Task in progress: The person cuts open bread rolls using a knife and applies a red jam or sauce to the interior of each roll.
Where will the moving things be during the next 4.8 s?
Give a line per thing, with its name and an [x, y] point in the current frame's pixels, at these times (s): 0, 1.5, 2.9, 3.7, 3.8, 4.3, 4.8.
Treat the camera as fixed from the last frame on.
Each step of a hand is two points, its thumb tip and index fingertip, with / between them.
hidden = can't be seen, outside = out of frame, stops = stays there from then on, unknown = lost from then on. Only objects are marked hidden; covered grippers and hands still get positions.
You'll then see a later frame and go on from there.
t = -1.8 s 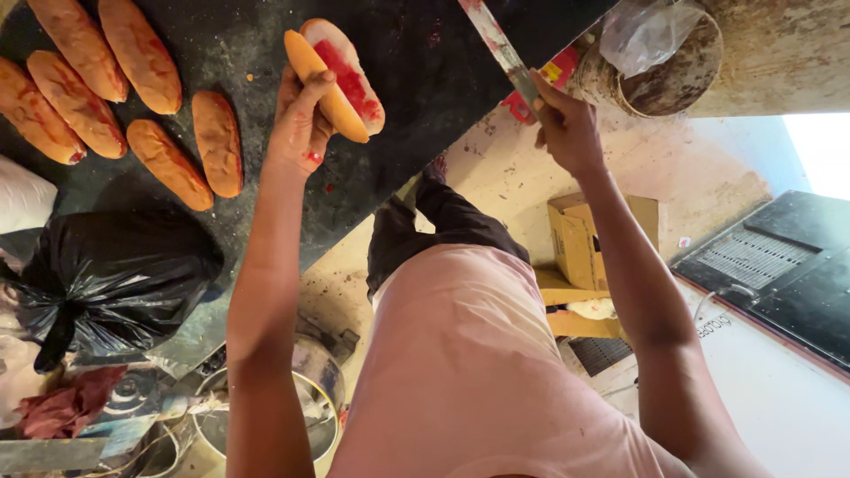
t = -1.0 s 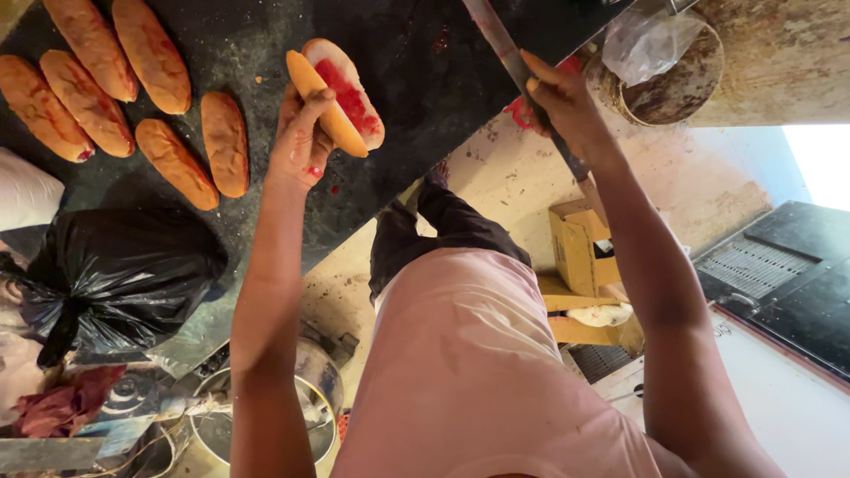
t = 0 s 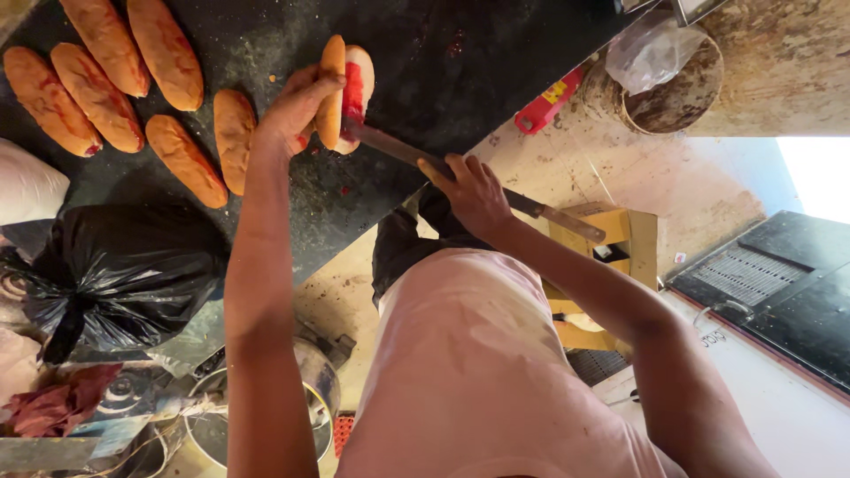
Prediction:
long knife with wooden handle: [471, 183] [539, 110] [487, 116] [476, 134] [480, 177] [540, 131] [471, 199]
split bread roll: [343, 94] [357, 86] [307, 76] [318, 78] [315, 89] [308, 83] [305, 101]
left hand: [339, 77]/[332, 63] [327, 76]/[349, 42] [267, 67]/[287, 41] [290, 65]/[298, 43] [285, 60]/[302, 43] [257, 56]/[316, 71] [256, 73]/[314, 78]
right hand: [449, 178]/[420, 153] [511, 119]/[482, 104] [481, 122]/[453, 105] [457, 145]/[430, 122] [458, 180]/[433, 160] [547, 145]/[549, 107] [471, 185]/[468, 155]

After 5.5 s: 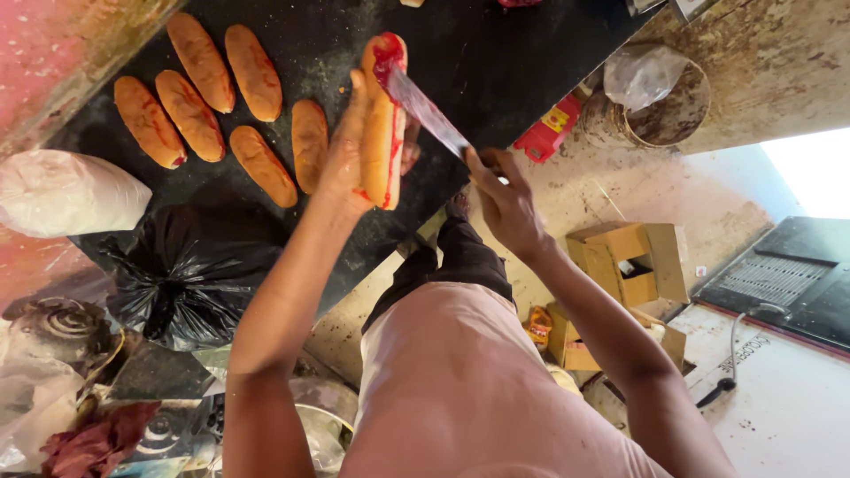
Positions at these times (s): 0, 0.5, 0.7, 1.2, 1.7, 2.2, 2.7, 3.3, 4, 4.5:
long knife with wooden handle: [481, 165] [469, 83] [447, 112] [491, 100] [527, 111] [608, 172] [534, 88] [504, 113] [526, 129] [511, 133]
split bread roll: [384, 122] [360, 90] [359, 66] [370, 33] [375, 14] [370, 53] [398, 100] [382, 93] [192, 138] [100, 135]
left hand: [346, 77]/[397, 102] [332, 40]/[368, 55] [325, 18]/[354, 38] outside outside [347, 5]/[386, 17] [382, 51]/[413, 54] [357, 50]/[377, 43] [136, 106]/[155, 104] [28, 113]/[55, 100]
right hand: [480, 177]/[470, 148] [470, 103]/[446, 63] [465, 134]/[432, 104] [501, 119]/[480, 86] [524, 127]/[493, 103] [585, 176]/[558, 148] [536, 104]/[516, 72] [513, 132]/[483, 110] [530, 152]/[521, 117] [514, 158]/[508, 123]

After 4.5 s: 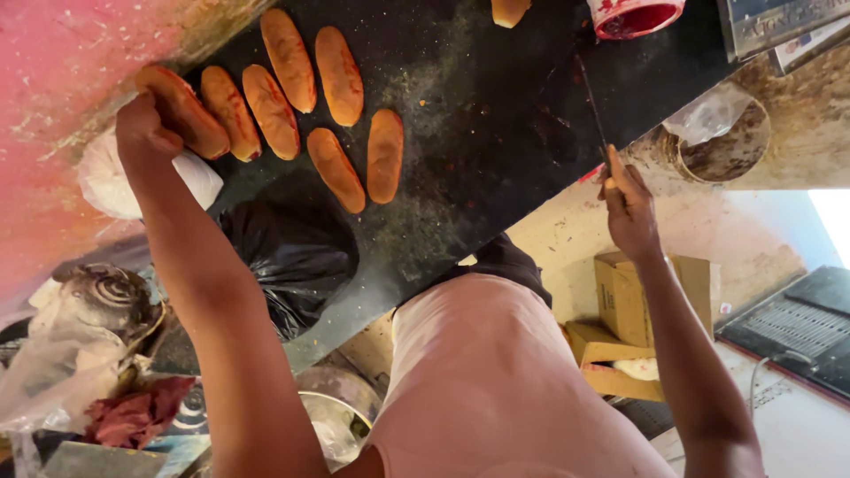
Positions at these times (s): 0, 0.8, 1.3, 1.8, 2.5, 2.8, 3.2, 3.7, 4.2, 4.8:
long knife with wooden handle: [608, 159] [596, 155] [621, 176] [656, 177] [663, 128] [665, 137] [567, 183] [544, 185] [539, 189] [642, 199]
split bread roll: [186, 113] [201, 110] [211, 110] stops
split bread roll: hidden hidden hidden hidden [597, 159] [590, 184] [510, 207] [485, 196] [485, 196] [423, 217]
left hand: [139, 84]/[163, 76] [165, 67]/[158, 56] unknown
right hand: [606, 184]/[607, 149] [598, 175]/[603, 140] [620, 150]/[631, 119] [654, 174]/[660, 142] [626, 159]/[613, 103] [619, 186]/[607, 116] [526, 215]/[528, 151] [515, 221]/[518, 190] [511, 214]/[513, 200] [625, 204]/[637, 163]

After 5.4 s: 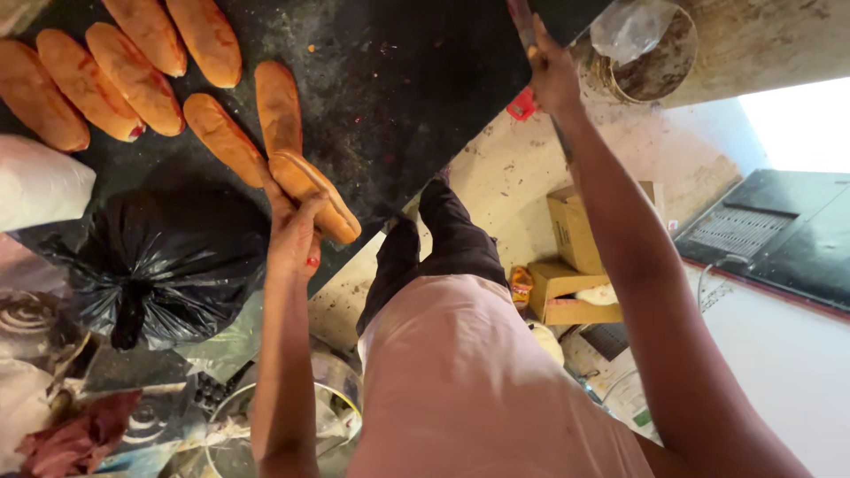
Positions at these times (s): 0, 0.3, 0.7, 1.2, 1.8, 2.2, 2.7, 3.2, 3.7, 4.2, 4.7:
long knife with wooden handle: [545, 82] [455, 121] [451, 195] [450, 241] [470, 184] [559, 146] [612, 47] outside [592, 32] [596, 2] [567, 9]
split bread roll: [316, 197] [300, 199] [311, 213] [337, 181] [374, 118] [345, 72] [352, 49] [358, 43] [363, 34] [353, 47] [353, 50]
left hand: [320, 198]/[258, 166] [310, 205]/[245, 172] [319, 212]/[261, 172] [342, 182]/[295, 144] [358, 129]/[341, 92] [337, 79]/[316, 45] [350, 45]/[328, 23] [357, 40]/[320, 4] [368, 26]/outside [355, 44]/[302, 7] [354, 47]/[301, 8]
right hand: [530, 61]/[533, 18] [450, 113]/[436, 78] [445, 196]/[432, 161] [439, 224]/[419, 194] [468, 201]/[429, 162] [553, 150]/[531, 115] [587, 10]/outside outside [581, 13]/outside outside outside

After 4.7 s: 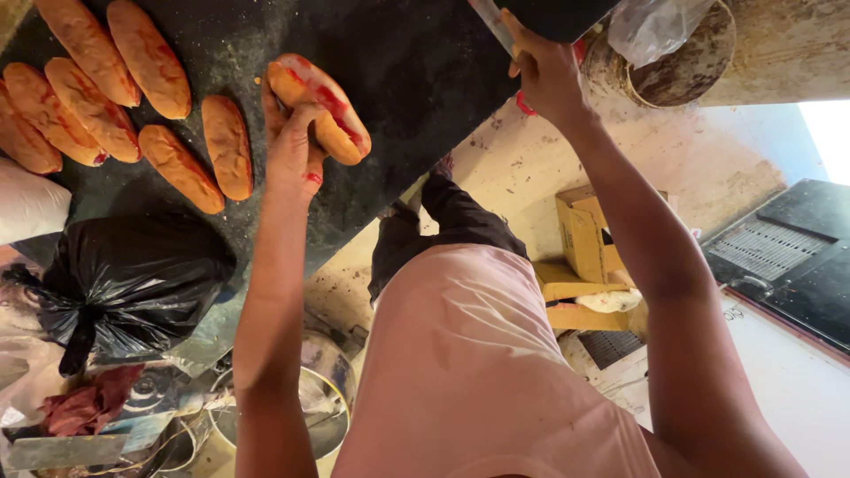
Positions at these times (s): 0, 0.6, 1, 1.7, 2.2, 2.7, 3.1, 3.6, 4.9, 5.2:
long knife with wooden handle: [534, 66] [521, 130] [538, 98] [441, 157] [499, 111] [487, 151] [517, 150] [532, 93] [501, 163] [494, 159]
split bread roll: [320, 109] [325, 104] [323, 115] [337, 116] [324, 109] [309, 83] [293, 61] [309, 69] [307, 81] [316, 75]
left hand: [317, 111]/[271, 70] [322, 105]/[283, 64] [319, 113]/[281, 73] [326, 119]/[296, 69] [301, 110]/[297, 49] [285, 88]/[272, 23] [274, 63]/[245, 4] [297, 78]/[253, 17] [293, 86]/[291, 45] [295, 78]/[301, 39]
right hand: [527, 52]/[506, 11] [514, 117]/[506, 81] [530, 83]/[525, 35] [440, 168]/[417, 132] [457, 123]/[419, 108] [461, 159]/[425, 145] [500, 150]/[478, 124] [528, 91]/[515, 56] [497, 154]/[482, 131] [475, 168]/[446, 144]

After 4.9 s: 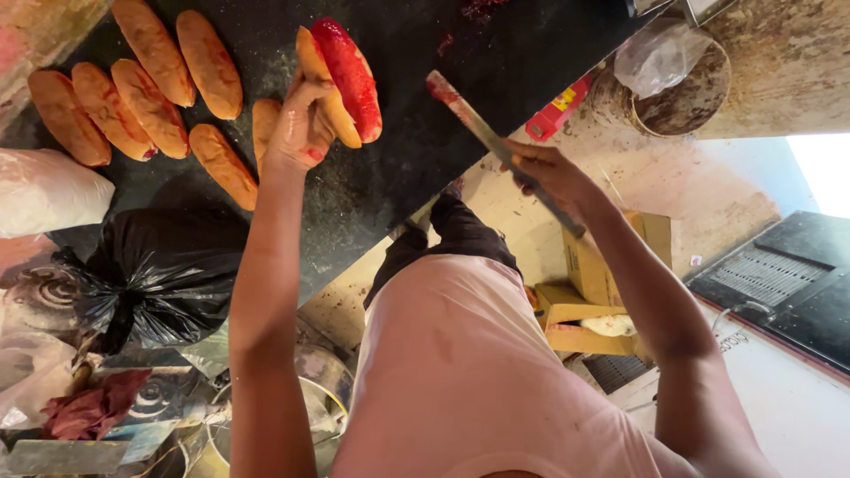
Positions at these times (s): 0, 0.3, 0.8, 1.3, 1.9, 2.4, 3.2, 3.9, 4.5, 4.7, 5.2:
long knife with wooden handle: [521, 170] [517, 164] [528, 101] [506, 80] [545, 55] [540, 127] [536, 126] [524, 176] [463, 115] [491, 139] [457, 63]
split bread roll: [340, 82] [350, 76] [358, 75] [362, 84] [362, 86] [344, 73] [321, 77] [326, 95] [396, 125] [365, 114] [352, 100]
left hand: [328, 86]/[327, 48] [331, 78]/[338, 43] [337, 80]/[340, 31] [345, 98]/[342, 32] [341, 98]/[343, 36] [323, 73]/[330, 32] [271, 54]/[324, 42] [276, 68]/[330, 66] [351, 80]/[412, 86] [319, 69]/[383, 76] [313, 59]/[363, 50]
right hand: [517, 160]/[503, 138] [498, 171]/[471, 147] [503, 116]/[471, 104] [491, 90]/[464, 63] [510, 69]/[476, 56] [509, 135]/[468, 130] [540, 138]/[523, 107] [513, 166]/[501, 146] [469, 142]/[454, 108] [492, 159]/[474, 133] [472, 88]/[436, 63]

